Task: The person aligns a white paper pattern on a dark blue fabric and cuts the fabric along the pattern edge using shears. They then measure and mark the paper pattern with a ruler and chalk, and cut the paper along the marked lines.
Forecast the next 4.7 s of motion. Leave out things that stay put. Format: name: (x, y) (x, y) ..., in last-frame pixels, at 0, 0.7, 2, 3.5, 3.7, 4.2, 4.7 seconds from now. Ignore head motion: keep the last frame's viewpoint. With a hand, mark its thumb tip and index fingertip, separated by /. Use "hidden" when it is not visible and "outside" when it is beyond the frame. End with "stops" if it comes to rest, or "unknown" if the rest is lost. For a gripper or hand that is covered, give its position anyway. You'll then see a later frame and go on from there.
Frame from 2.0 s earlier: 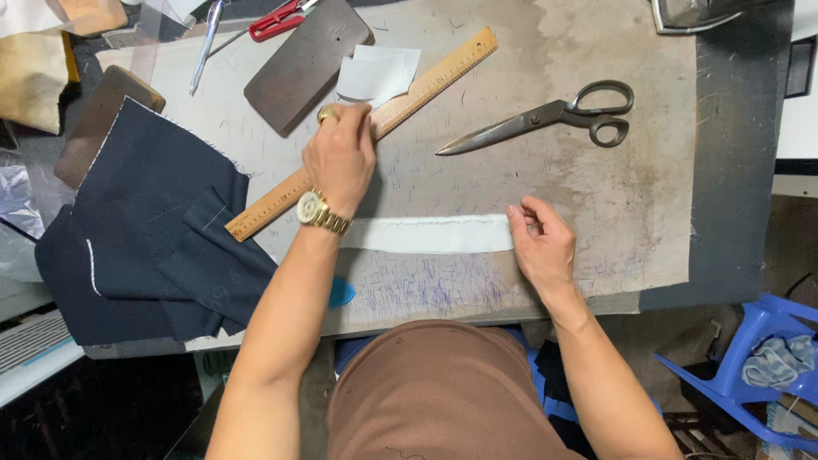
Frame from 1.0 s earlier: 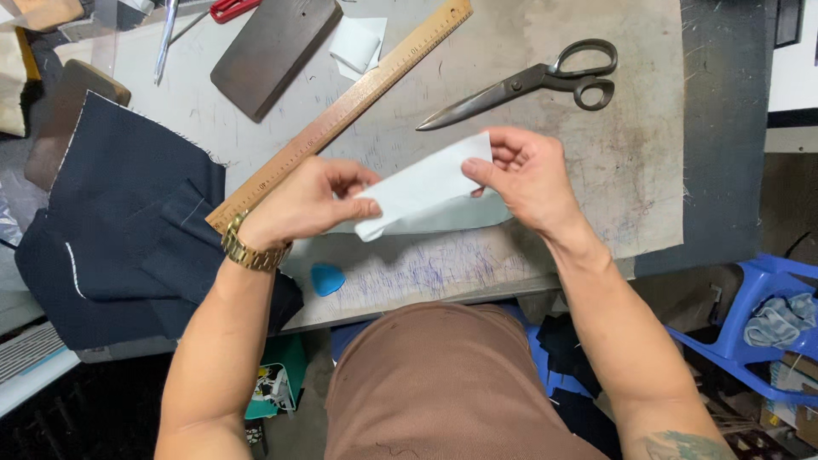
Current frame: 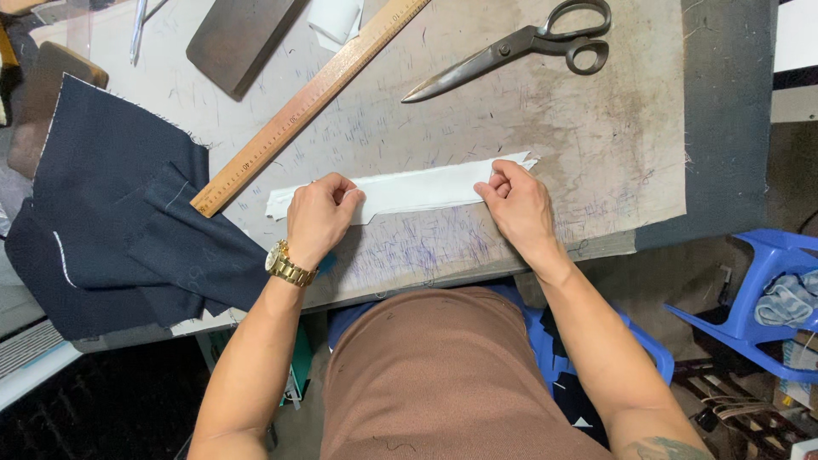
large metal shears: (514, 46) (514, 46) (514, 46) (525, 56) (566, 80) (515, 306) (482, 272)
white paper pattern piece: (422, 190) (421, 191) (420, 192) (397, 197) stops
left hand: (358, 196)/(355, 197) (355, 198)/(352, 196) (351, 197)/(350, 198) (359, 207)/(354, 195) (420, 219)/(419, 203) (439, 227)/(439, 194) (442, 222)/(439, 188)
right hand: (480, 188)/(491, 170) (482, 186)/(494, 165) (477, 186)/(493, 165) (596, 76)/(579, 69) (591, 143)/(587, 128) (509, 347)/(503, 341) (466, 313)/(464, 310)

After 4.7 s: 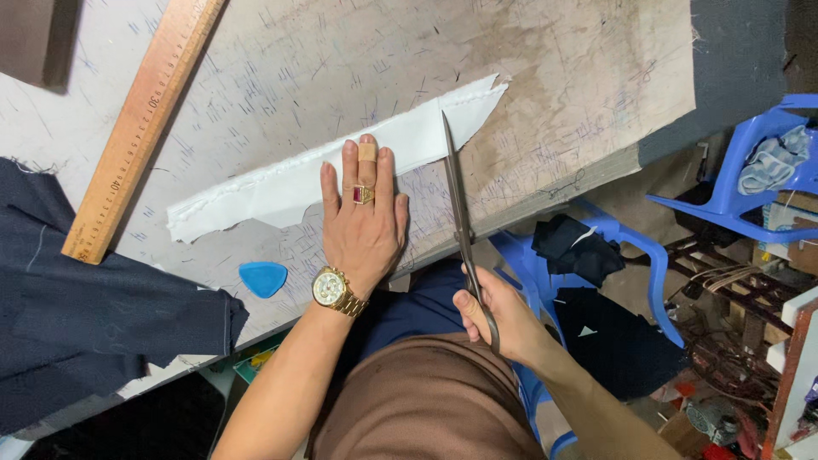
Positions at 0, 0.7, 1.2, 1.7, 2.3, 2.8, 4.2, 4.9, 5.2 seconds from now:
large metal shears: (464, 236) (458, 221) (487, 225) (553, 190) (554, 115) (539, 120) (520, 128) (511, 130) (485, 137)
small white triangular scrap: hidden hidden (548, 112) (642, 162) stops
right hand: (455, 292)/(453, 284) (445, 277)/(452, 259) (473, 266)/(449, 278) (581, 245)/(569, 235) (627, 128)/(622, 133) (613, 131)/(595, 126) (606, 149)/(583, 131) (595, 150)/(589, 132) (568, 156)/(566, 138)

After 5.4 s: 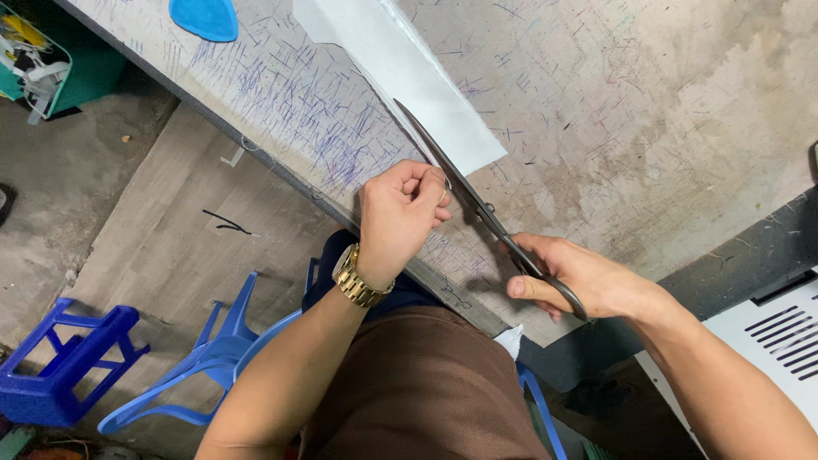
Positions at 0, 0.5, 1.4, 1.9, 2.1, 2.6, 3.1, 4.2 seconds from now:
large metal shears: (486, 212) (473, 194) (456, 163) (468, 237) (519, 279) (575, 276) (567, 250) (538, 214)
thin white sliver: (412, 134) (410, 135) (396, 124) (333, 188) (223, 254) hidden hidden hidden
left hand: (435, 175)/(444, 183) (435, 178)/(443, 185) (430, 178)/(440, 186) (317, 226)/(325, 227) (204, 256)/(178, 238) (460, 154)/(442, 92) (458, 155)/(440, 88) (462, 152)/(431, 83)
right hand: (502, 288)/(508, 279) (493, 275)/(508, 272) (477, 239)/(499, 243) (503, 308)/(509, 294) (552, 364)/(525, 321) (595, 346)/(578, 329) (589, 323)/(575, 303) (541, 292)/(556, 265)

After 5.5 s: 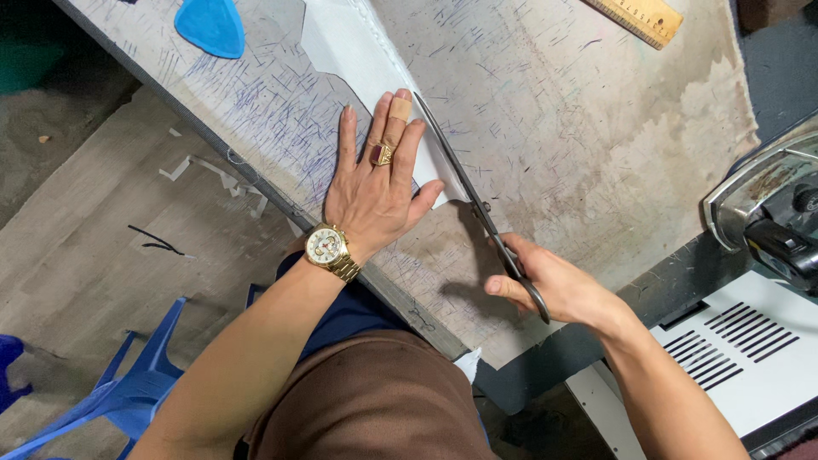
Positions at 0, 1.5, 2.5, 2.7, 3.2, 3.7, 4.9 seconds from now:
large metal shears: (481, 208) (521, 231) (538, 299) (527, 302) (507, 261) (536, 293) (500, 257)
white paper pattern piece: (371, 80) (371, 80) (455, 281) (478, 285) stops
left hand: (443, 176)/(419, 118) (430, 174)/(409, 122) (455, 339)/(445, 334) (445, 300)/(448, 275) (419, 185)/(382, 122) stops
right hand: (488, 288)/(485, 263) (524, 310)/(514, 283) (541, 364)/(526, 349) (544, 366)/(524, 344) (516, 331)/(510, 306) (555, 360)/(540, 330) (506, 328)/(505, 303)

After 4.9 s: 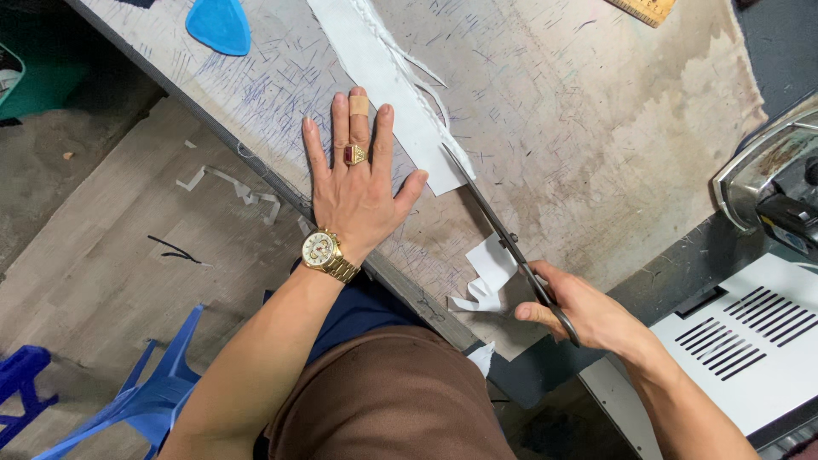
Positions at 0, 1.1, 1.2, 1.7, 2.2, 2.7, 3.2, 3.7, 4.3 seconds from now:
large metal shears: (507, 241) (489, 206) (480, 194) (471, 176) (504, 139) (495, 104) (373, 228) (347, 198) (282, 164)
long white frayed strip: (381, 77) (381, 77) (381, 77) (381, 77) (381, 77) (360, 1) (357, 18) (357, 18) (375, 38)
left hand: (425, 171)/(386, 107) (425, 170)/(381, 103) (426, 169)/(381, 101) (426, 169)/(380, 100) (423, 169)/(385, 113) (415, 165)/(381, 120) (337, 74)/(357, 64) (348, 63)/(357, 54) (370, 19)/(370, 24)
right hand: (516, 310)/(515, 288) (495, 282)/(493, 255) (486, 271)/(486, 243) (478, 253)/(480, 230) (541, 209)/(534, 202) (524, 194)/(540, 161) (372, 307)/(356, 317) (304, 267)/(312, 263) (208, 203)/(209, 191)

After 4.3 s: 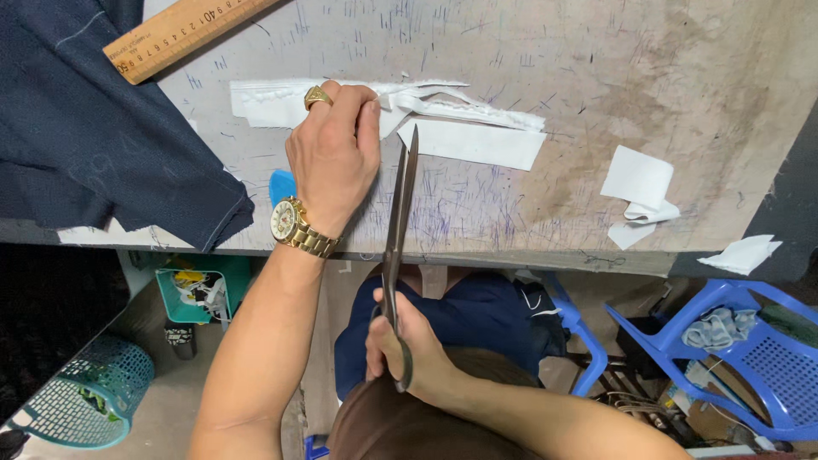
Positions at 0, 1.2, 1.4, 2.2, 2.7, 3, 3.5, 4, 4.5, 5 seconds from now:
large metal shears: (395, 256) (784, 72) (780, 66) (780, 66) (780, 66) (780, 66) (780, 66) (780, 66) (758, 99) (493, 277)
white paper pattern piece: (639, 192) (639, 192) (639, 192) (600, 210) (496, 191) (479, 166) (473, 127) (488, 34) outside outside
long white frayed strip: (381, 105) (496, 334) (611, 363) hidden hidden hidden hidden hidden hidden hidden
left hand: (368, 105)/(371, 107) (521, 344)/(516, 352) (593, 363)/(588, 358) (635, 227)/(634, 212) (454, 209)/(450, 203) (407, 179)/(412, 172) (361, 134)/(389, 140) (372, 61)/(397, 63) (389, 176)/(391, 145) (389, 172)/(388, 140)
right hand: (374, 322)/(366, 303) (771, 168)/(795, 139) (785, 221)/(804, 205) (627, 249)/(651, 187) (566, 180)/(569, 161) (574, 187)/(559, 169) (558, 153)/(547, 150) (621, 105)/(636, 85) (734, 200)/(742, 186) (512, 325)/(505, 347)

